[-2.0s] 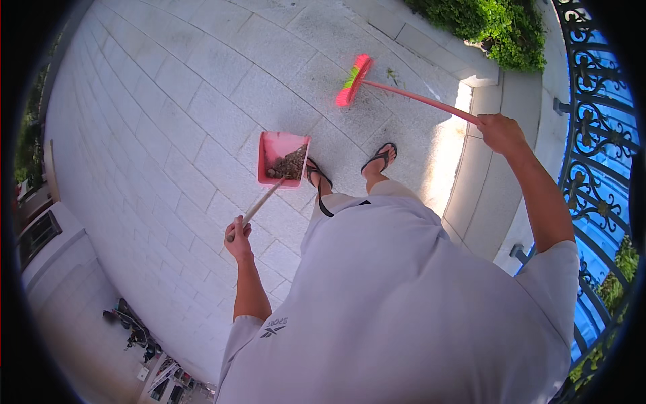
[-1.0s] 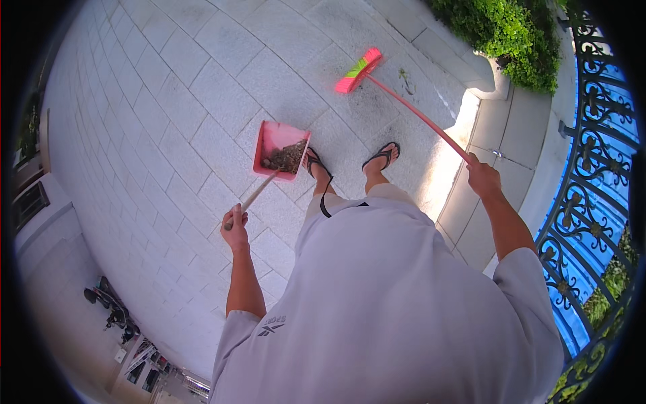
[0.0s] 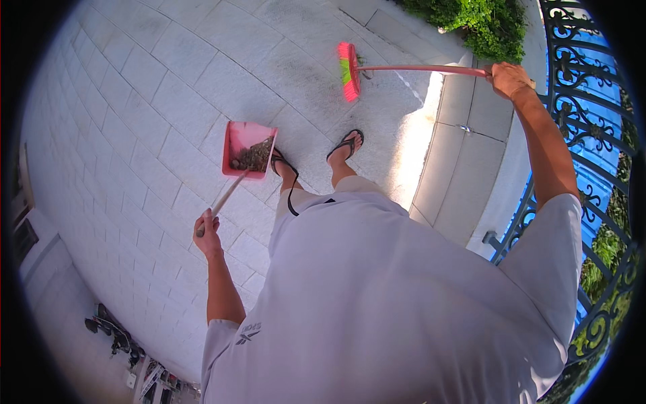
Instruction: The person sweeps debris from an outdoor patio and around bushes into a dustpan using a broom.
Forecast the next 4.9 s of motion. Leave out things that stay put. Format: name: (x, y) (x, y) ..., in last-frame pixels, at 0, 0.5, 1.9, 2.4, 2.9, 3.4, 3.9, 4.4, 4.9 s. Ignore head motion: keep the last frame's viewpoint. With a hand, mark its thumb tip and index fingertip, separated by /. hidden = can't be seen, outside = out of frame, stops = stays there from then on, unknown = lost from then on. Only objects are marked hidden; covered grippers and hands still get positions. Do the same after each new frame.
pink broom with pink and green bristles: (404, 68) (407, 65) (380, 87) (379, 93) (326, 103) (362, 106) (351, 117) (338, 147) (353, 153)
pink long-handled dustpan: (248, 151) (283, 133) (284, 38) (329, 38) (335, 48) (338, 51) (326, 60) (324, 96) (324, 102)
left hand: (206, 211)/(209, 212) (218, 183)/(220, 187) (245, 41)/(242, 43) (307, 43)/(297, 45) (323, 54)/(313, 54) (318, 61)/(308, 59) (309, 69)/(299, 67) (306, 116)/(297, 113) (299, 116)/(294, 113)
right hand: (489, 78)/(491, 75) (478, 107)/(477, 106) (393, 184)/(401, 185) (358, 128)/(363, 132) (297, 199)/(305, 196) (326, 160)/(332, 162) (312, 210)/(323, 207) (304, 228)/(314, 224) (316, 228)/(323, 225)

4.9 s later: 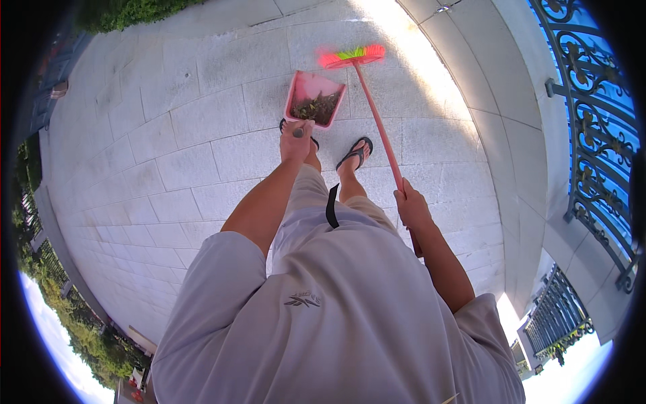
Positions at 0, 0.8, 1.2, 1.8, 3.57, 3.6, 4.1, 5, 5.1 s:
pink broom with pink and green bristles: (374, 111) (354, 72) (366, 18) (443, 48) outside outside hidden hidden hidden
pink long-handled dustpan: (315, 100) (285, 93) (274, 88) (280, 82) stops
left hand: (311, 125)/(306, 125) (244, 119)/(244, 123) (229, 132)/(212, 126) (357, 108)/(353, 84) outside outside outside unknown
right hand: (397, 192)/(402, 184) (386, 202)/(394, 183) (395, 141)/(404, 122) (482, 175)/(481, 155) (567, 138)/(566, 148) (568, 127)/(567, 137) (562, 20)/(561, 24) (547, 4)/(554, 13) outside

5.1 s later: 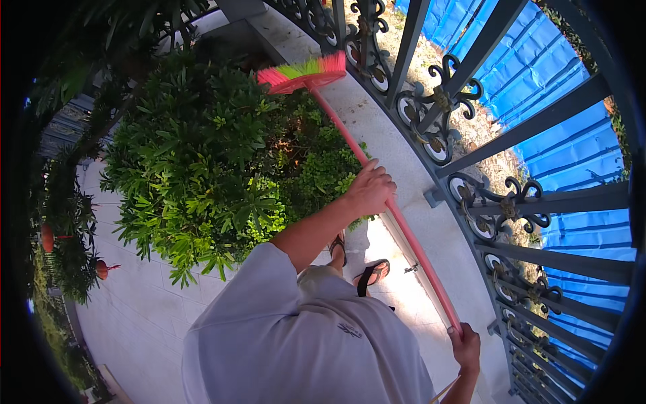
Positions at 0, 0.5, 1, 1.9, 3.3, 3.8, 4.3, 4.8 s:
pink broom with pink and green bristles: (359, 155) (269, 78) (265, 46) (300, 78) (299, 127) (290, 128) (267, 73) (262, 41)
left hand: (389, 200)/(384, 196) (325, 201)/(319, 178) (280, 284)/(279, 276) (338, 143)/(328, 134) (333, 162)/(333, 168) (329, 167)/(329, 171) (320, 229)/(320, 213) (277, 297)/(276, 294)
right hand: (449, 329)/(456, 329) (328, 163)/(338, 170) (292, 88)/(300, 77) (340, 182)/(347, 160) (358, 275)/(367, 247) (367, 291)/(372, 262) (317, 151)/(323, 138) (301, 92)/(305, 82)

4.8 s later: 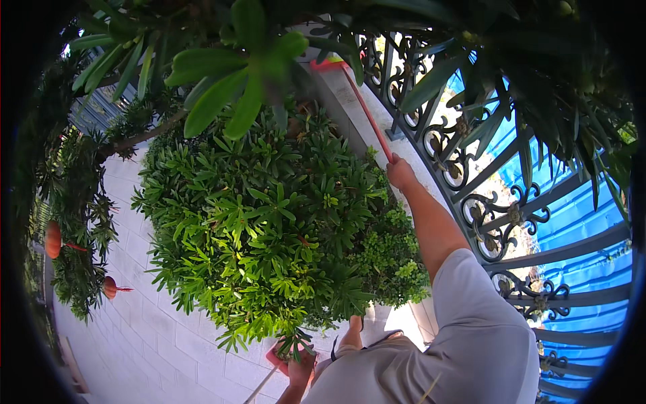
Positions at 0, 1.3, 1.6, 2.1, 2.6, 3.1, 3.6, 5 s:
pink broom with pink and green bristles: (360, 99) (433, 284) (462, 316) (449, 336) (418, 350) (377, 371) (320, 379) (250, 402)
left hand: (314, 354)/(313, 351) (435, 285)/(435, 287) (460, 322)/(458, 325) (456, 390)/(453, 387) outside/(429, 398) (390, 396)/(392, 390) outside (315, 403)/(315, 401)
right hand: (387, 165)/(390, 155) (455, 400)/(458, 384) outside outside outside outside outside (339, 325)/(334, 323)

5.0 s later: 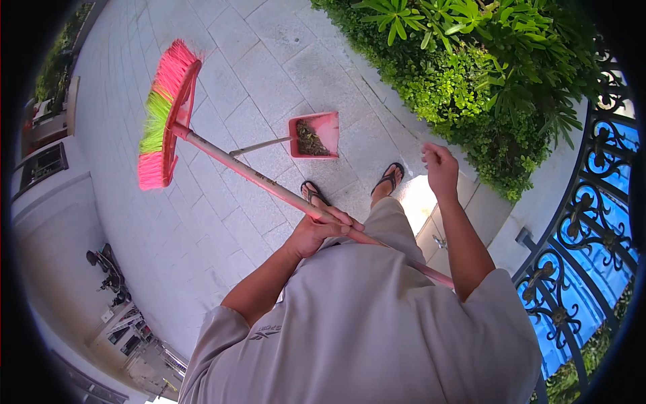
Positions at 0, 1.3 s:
pink broom with pink and green bristles: (257, 179) (345, 146)
left hand: (343, 229)/(347, 225) (288, 145)/(286, 136)
right hand: (428, 152)/(424, 145) (352, 204)/(357, 214)

